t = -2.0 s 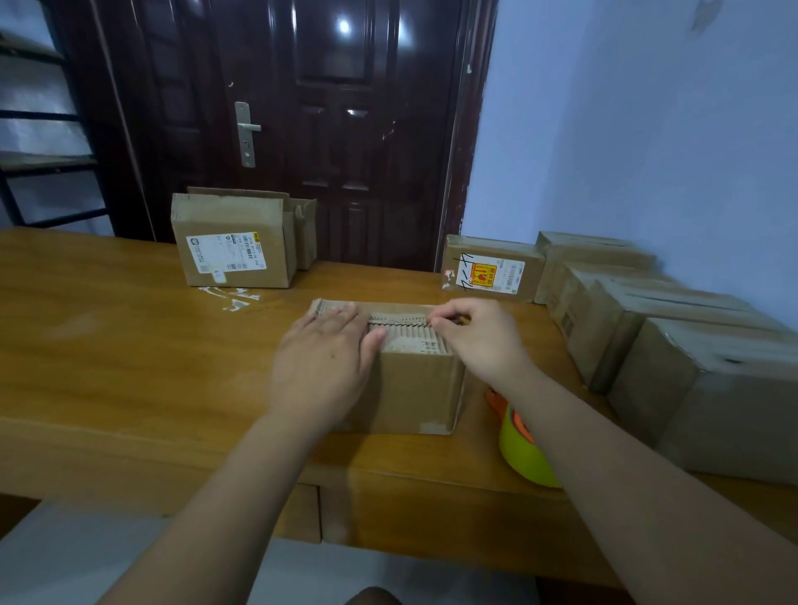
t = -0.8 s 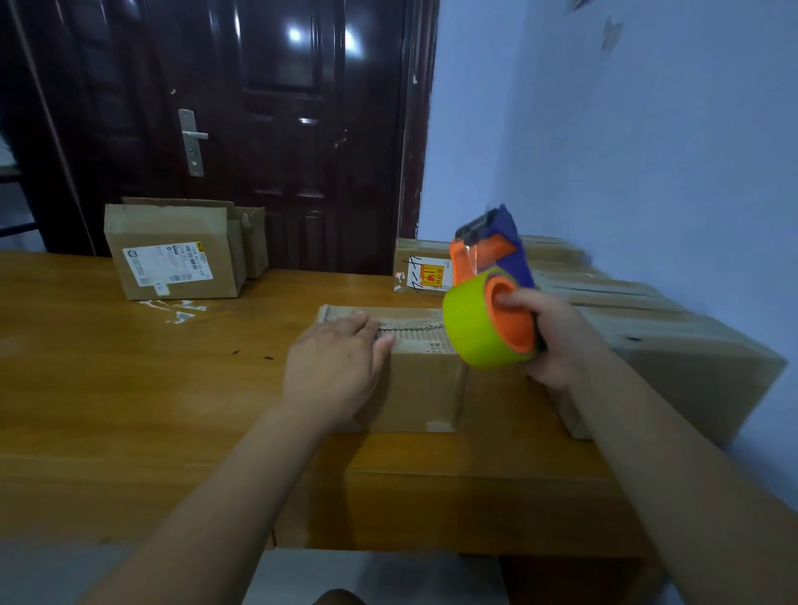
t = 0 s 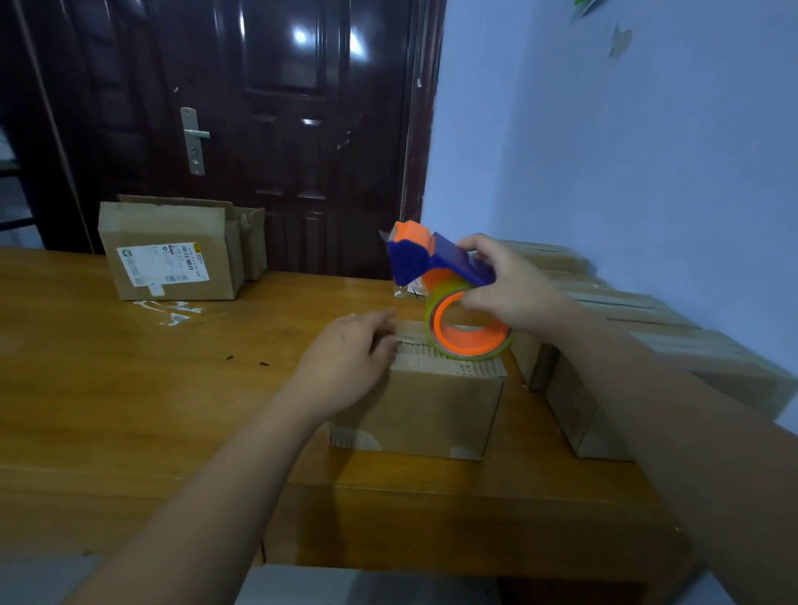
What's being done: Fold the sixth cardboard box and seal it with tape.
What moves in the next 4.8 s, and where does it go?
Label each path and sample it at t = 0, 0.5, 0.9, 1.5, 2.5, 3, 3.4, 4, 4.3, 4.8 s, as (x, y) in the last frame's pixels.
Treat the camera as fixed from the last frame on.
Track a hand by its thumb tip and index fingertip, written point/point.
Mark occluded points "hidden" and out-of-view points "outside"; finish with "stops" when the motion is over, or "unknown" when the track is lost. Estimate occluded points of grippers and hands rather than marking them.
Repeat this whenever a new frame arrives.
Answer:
blue and orange tape dispenser with tape roll: (451, 289) (426, 299) (450, 296) (417, 291) (387, 287) (394, 289) (388, 293) (401, 294) stops
left hand: (397, 332)/(402, 299) (403, 293)/(363, 265) (386, 286)/(362, 266) (337, 302)/(325, 280) (328, 329)/(306, 314) (326, 328)/(305, 308) (335, 333)/(298, 301) (348, 342)/(352, 334) (421, 350)/(369, 284) (422, 370)/(383, 307)
right hand: (453, 302)/(444, 256) (431, 310)/(420, 263) (445, 312)/(440, 265) (391, 296)/(385, 238) (394, 280)/(399, 226) (402, 288)/(413, 229) (396, 287)/(401, 230) (404, 289)/(417, 234) (393, 279)/(400, 226) (387, 292)/(372, 235)

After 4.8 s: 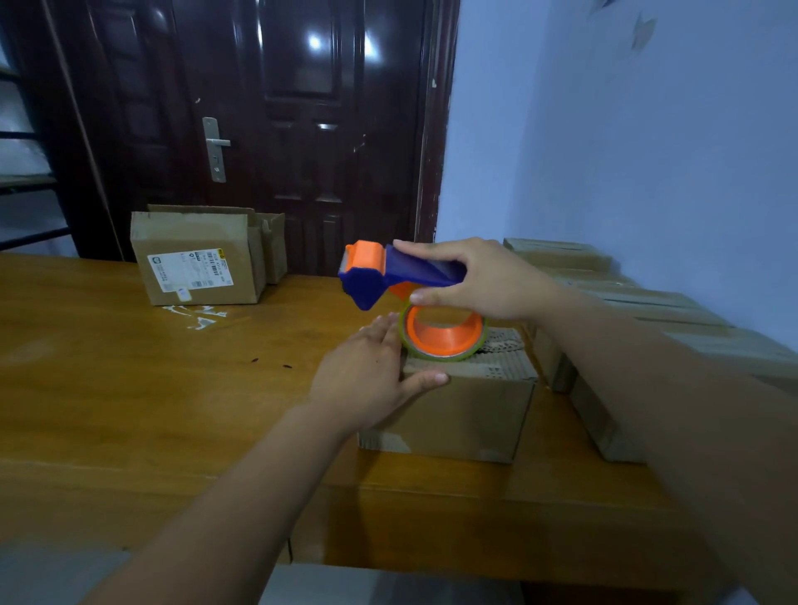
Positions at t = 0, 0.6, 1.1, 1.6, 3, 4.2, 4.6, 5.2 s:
small brown cardboard box: (449, 394) (444, 396) (390, 401) (390, 398) (394, 399) (340, 391) (344, 392) (312, 384)
blue and orange tape dispenser with tape roll: (424, 297) (478, 293) (414, 288) (417, 292) (504, 347) (470, 352) (494, 346) (471, 364)
left hand: (445, 372)/(404, 310) (438, 377)/(393, 312) (410, 379)/(361, 307) (412, 381)/(367, 311) (415, 387)/(380, 316) (424, 387)/(414, 322) (424, 384)/(418, 321) (386, 375)/(383, 318)
right hand: (408, 296)/(392, 239) (473, 293)/(466, 229) (408, 295)/(419, 228) (411, 299)/(400, 230) (498, 348)/(489, 292) (472, 365)/(479, 302) (498, 353)/(504, 291) (469, 375)/(459, 308)

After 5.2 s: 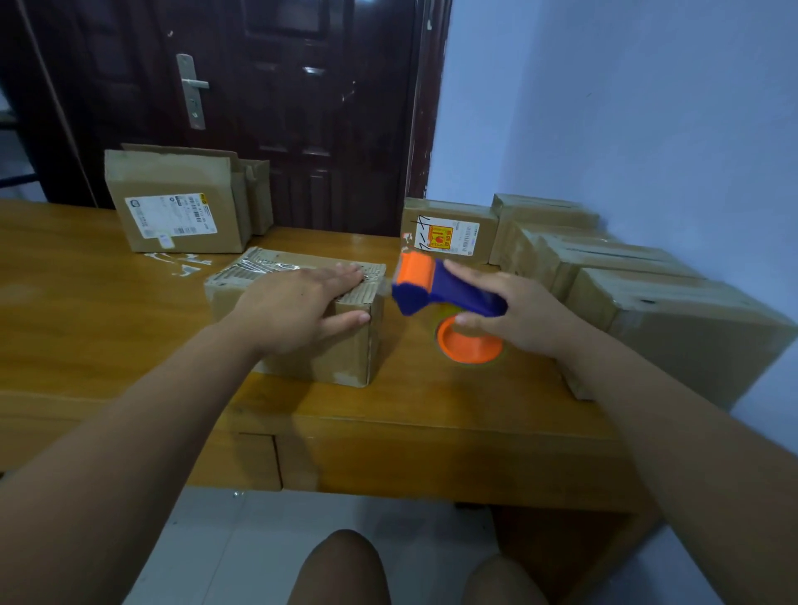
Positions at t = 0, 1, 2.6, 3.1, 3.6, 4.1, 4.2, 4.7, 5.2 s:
small brown cardboard box: (299, 316) (290, 315) (298, 312) (304, 313) (397, 308) (394, 296) stops
blue and orange tape dispenser with tape roll: (455, 306) (458, 310) (488, 364) (491, 351) (502, 346) (510, 320) (519, 305) (497, 300) (493, 276)
left hand: (372, 313)/(370, 261) (379, 320)/(377, 250) (370, 303)/(375, 272) (388, 315)/(386, 296) (402, 301)/(412, 258) (456, 271)/(456, 266) (511, 278)/(474, 267) (437, 277)/(456, 275) (384, 258)/(402, 270)
right hand: (453, 315)/(446, 251) (430, 305)/(405, 266) (473, 355)/(431, 369) (505, 352)/(451, 350) (512, 349)/(457, 343) (537, 319)/(490, 303) (540, 307)/(513, 283) (486, 327)/(541, 250) (490, 295)/(513, 212)

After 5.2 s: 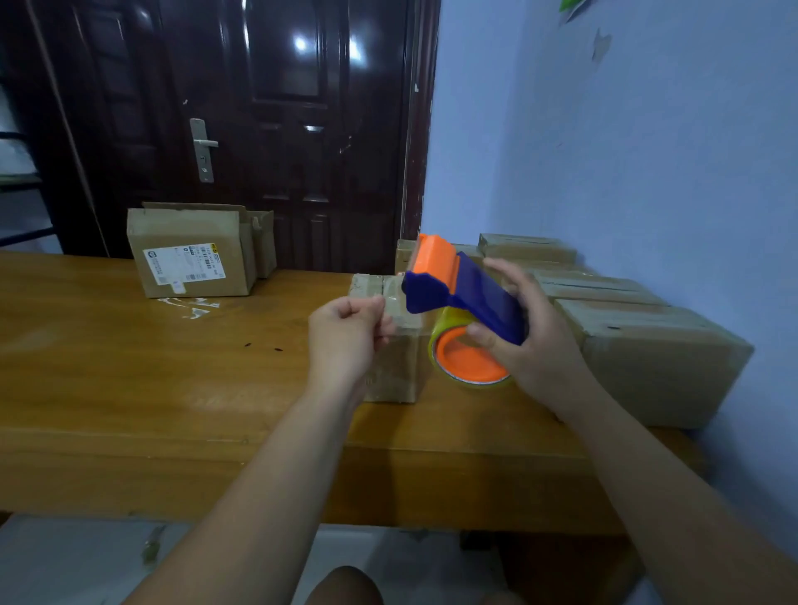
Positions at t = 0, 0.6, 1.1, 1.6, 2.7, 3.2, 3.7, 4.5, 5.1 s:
small brown cardboard box: (389, 339) (389, 339) (389, 339) (389, 339) (332, 334) (330, 337) (337, 343) (337, 347) (335, 336)
blue and orange tape dispenser with tape roll: (465, 311) (447, 312) (458, 309) (448, 335) (395, 347) (414, 323) (445, 354) (454, 355) (447, 347)
left hand: (375, 298)/(390, 308) (309, 283)/(319, 295) (327, 293)/(329, 319) (336, 313)/(336, 333) (341, 353)/(345, 299) (346, 335)/(350, 317) (347, 333)/(352, 316) (345, 330)/(355, 313) (377, 376)/(376, 344)
right hand: (463, 327)/(479, 258) (448, 333)/(437, 266) (459, 314)/(449, 255) (453, 341)/(446, 290) (393, 348)/(407, 297) (416, 336)/(429, 274) (443, 367)/(438, 304) (441, 352)/(411, 308) (427, 338)/(405, 331)

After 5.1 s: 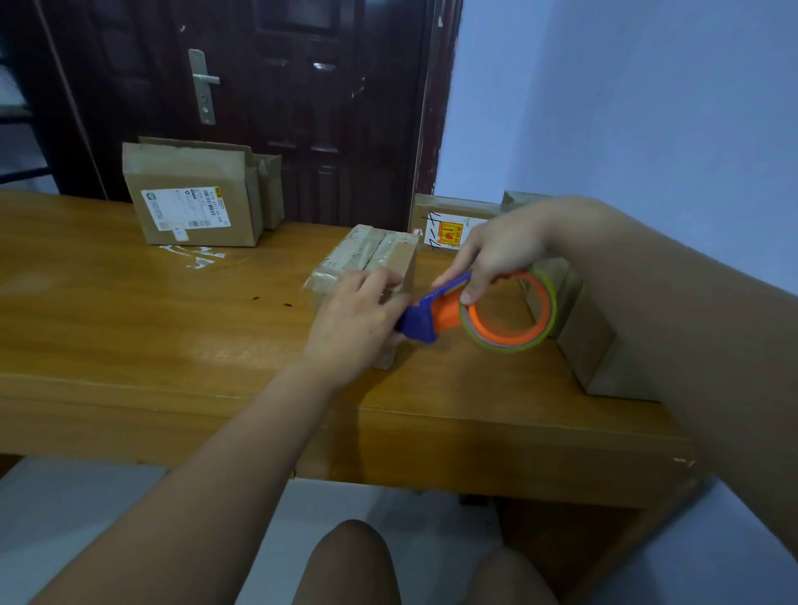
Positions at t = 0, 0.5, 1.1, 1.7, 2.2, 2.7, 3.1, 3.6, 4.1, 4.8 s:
blue and orange tape dispenser with tape roll: (480, 309) (500, 365) (506, 341) stops
left hand: (397, 337)/(396, 303) (424, 334)/(412, 263) (415, 309)/(407, 266) (386, 291)/(403, 263) (402, 280)/(410, 236) (362, 252)/(366, 226) (323, 295)/(336, 263) (331, 290)/(335, 273) (340, 290)/(336, 272) (350, 281)/(334, 277)
right hand: (456, 298)/(430, 290) (501, 350)/(470, 378) (499, 335)/(464, 349) (511, 320)/(526, 328) (423, 315)/(416, 267) (422, 290)/(395, 268) (421, 289)/(395, 272) (408, 297)/(394, 269) (396, 297)/(395, 269) (388, 280)/(387, 275)

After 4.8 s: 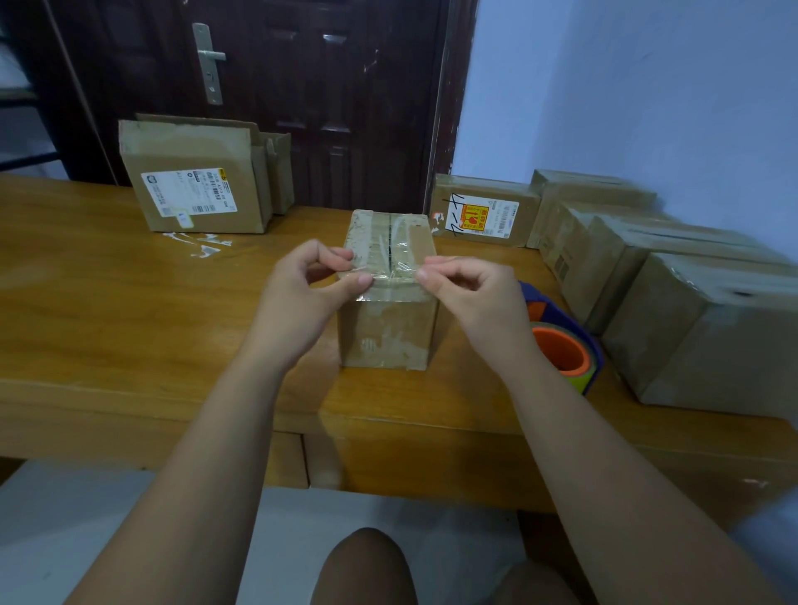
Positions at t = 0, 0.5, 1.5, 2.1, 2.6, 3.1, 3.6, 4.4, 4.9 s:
small brown cardboard box: (389, 291) (389, 291) (354, 316) (406, 321) (434, 299) (460, 300) stops
blue and orange tape dispenser with tape roll: (559, 341) (559, 341) (559, 341) (559, 341) (557, 341) (605, 317) (636, 312) (653, 285) (620, 276)
left hand: (369, 274)/(352, 270) (357, 288)/(350, 272) (284, 275)/(293, 261) (392, 312)/(404, 276) (443, 279)/(441, 265) (562, 247)/(546, 264) (511, 262)/(522, 253) (438, 247)/(389, 202) (395, 233)/(335, 199)
right hand: (414, 273)/(412, 267) (423, 291)/(419, 262) (444, 284)/(433, 243) (514, 297)/(520, 254) (564, 339)/(559, 331) (565, 329)/(577, 296) (551, 340)/(622, 268) (536, 321)/(619, 231) (523, 318)/(571, 199)

